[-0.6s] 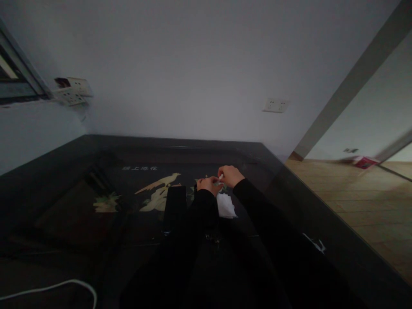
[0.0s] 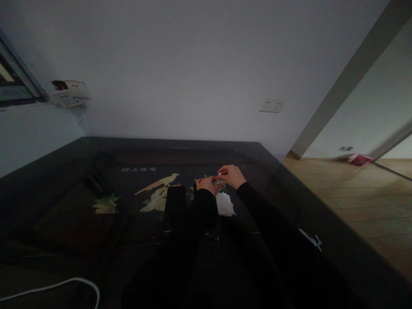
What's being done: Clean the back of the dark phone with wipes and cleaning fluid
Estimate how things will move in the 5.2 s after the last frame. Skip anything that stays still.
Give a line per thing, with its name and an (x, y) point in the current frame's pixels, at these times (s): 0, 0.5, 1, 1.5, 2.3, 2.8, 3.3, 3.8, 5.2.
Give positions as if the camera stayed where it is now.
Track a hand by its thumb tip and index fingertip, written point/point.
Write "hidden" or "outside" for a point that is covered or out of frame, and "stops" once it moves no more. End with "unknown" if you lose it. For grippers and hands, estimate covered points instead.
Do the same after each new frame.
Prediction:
white wipe: (225, 204) (225, 204) (225, 204) (225, 204) (225, 204) (225, 204) (225, 204) (230, 210) (223, 207)
small white bottle cap: (220, 174) (221, 176) (229, 188) (229, 174) (220, 175) stops
left hand: (221, 184)/(217, 181) (221, 184)/(218, 181) (221, 184)/(217, 181) (221, 184)/(217, 181) (221, 184)/(217, 181) (222, 183)/(217, 181) (221, 184)/(217, 181) (214, 190)/(210, 180) (199, 210)/(201, 203)
right hand: (219, 177)/(218, 174) (219, 174)/(220, 176) (230, 184)/(230, 185) (230, 172)/(230, 173) (221, 172)/(220, 172) (215, 175)/(220, 176) (226, 195)/(227, 188) (224, 202)/(224, 196) (219, 207)/(219, 200)

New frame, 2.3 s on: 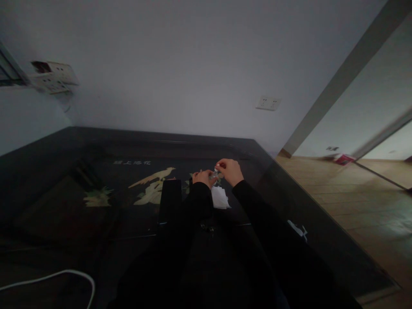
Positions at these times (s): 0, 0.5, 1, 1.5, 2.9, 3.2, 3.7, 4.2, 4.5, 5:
black phone case: (210, 203) (210, 203) (210, 203) (210, 203) (202, 207) (202, 208) (203, 210) (204, 212) (204, 210) (200, 206)
white wipe: (220, 197) (220, 197) (220, 197) (223, 202) (216, 199) (219, 201) (205, 192) (203, 198) (204, 203) (205, 219)
left hand: (217, 178)/(213, 176) (217, 178)/(212, 176) (217, 178)/(213, 176) (209, 184)/(205, 174) (194, 203)/(197, 197) (195, 202)/(200, 196) unknown
right hand: (217, 167)/(216, 167) (211, 169)/(216, 170) (221, 189)/(223, 182) (219, 195)/(219, 190) (214, 201)/(214, 194) (219, 207)/(219, 202) (198, 191)/(200, 188) (197, 196)/(199, 192) (198, 201)/(200, 199) (199, 218)/(203, 219)

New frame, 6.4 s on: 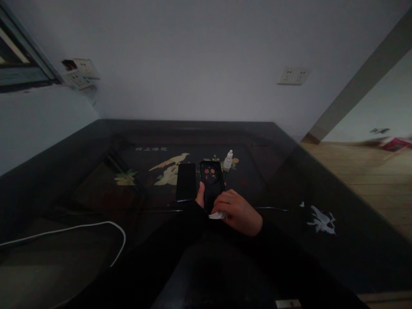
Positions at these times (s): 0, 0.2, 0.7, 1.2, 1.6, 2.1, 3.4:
white wipe: (217, 215) (219, 215) (221, 216) (228, 199) (213, 177) (226, 198) (223, 169)
left hand: (201, 182)/(226, 185) (200, 179)/(225, 184) (199, 179)/(223, 185) (211, 191)/(215, 183) (214, 195)/(216, 181) (212, 194)/(214, 181) (205, 181)/(222, 181)
right hand: (220, 213)/(213, 214) (222, 213)/(215, 216) (224, 210)/(216, 214) (231, 199)/(225, 198) (216, 178)/(212, 176) (232, 198)/(226, 198) (224, 171)/(220, 170)

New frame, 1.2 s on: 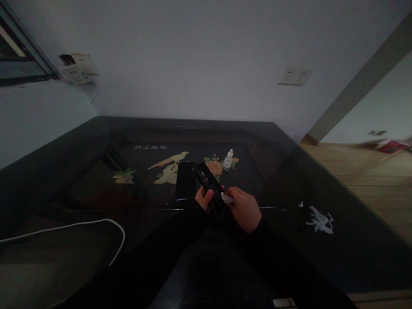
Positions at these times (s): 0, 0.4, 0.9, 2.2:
white wipe: (227, 198) (213, 176) (226, 197) (224, 168)
left hand: (211, 190)/(215, 182) (214, 194)/(216, 180) (212, 194)/(214, 180) (205, 180)/(222, 181)
right hand: (231, 199)/(225, 197) (216, 177)/(212, 175) (231, 198)/(226, 197) (224, 171)/(220, 170)

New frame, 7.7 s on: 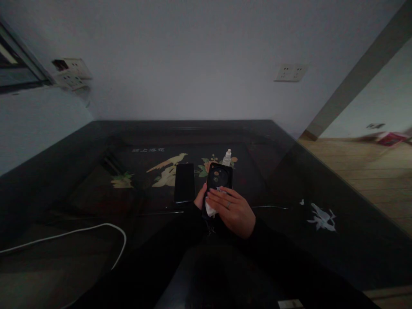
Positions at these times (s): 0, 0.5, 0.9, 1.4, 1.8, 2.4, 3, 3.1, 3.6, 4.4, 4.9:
white wipe: (212, 205) (215, 204) (221, 213) (224, 195) (222, 203) (227, 191) (226, 204) (235, 193) (225, 193) (227, 171) (227, 190)
left hand: (205, 187)/(218, 184) (212, 187)/(222, 183) (206, 183)/(225, 186) (215, 184)/(222, 182) (210, 185)/(222, 185) (215, 189)/(214, 175) (209, 185)/(203, 171) (208, 184)/(208, 173) (215, 184)/(221, 180) (219, 193)/(211, 174) (217, 193)/(207, 173)
right hand: (216, 207)/(204, 202) (220, 205)/(208, 201) (224, 218)/(217, 218) (230, 196)/(223, 196) (226, 203)/(216, 202) (233, 192)/(226, 189) (231, 205)/(228, 206) (235, 194)/(235, 194) (230, 195)/(223, 191) (229, 172)/(225, 173) (231, 193)/(226, 193)

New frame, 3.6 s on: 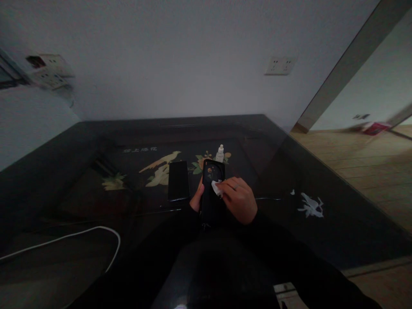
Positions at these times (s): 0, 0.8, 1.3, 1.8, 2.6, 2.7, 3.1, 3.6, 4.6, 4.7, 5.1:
white wipe: (217, 188) (219, 166) (220, 185) (221, 168) (206, 179) (203, 203) (217, 188) (212, 183) (217, 183) (222, 177) (241, 172)
left hand: (207, 180)/(214, 176) (211, 189)/(204, 170) (209, 188)/(199, 169) (207, 186)/(201, 169) (202, 179)/(211, 173) unknown
right hand: (222, 189)/(215, 187) (221, 167)/(217, 168) (223, 188)/(219, 188) (222, 168)/(218, 169) (210, 181)/(205, 181) (207, 205)/(201, 202) (221, 189)/(213, 187) (217, 182)/(211, 184) (216, 180)/(216, 185) (219, 174)/(219, 177) (240, 171)/(240, 169)

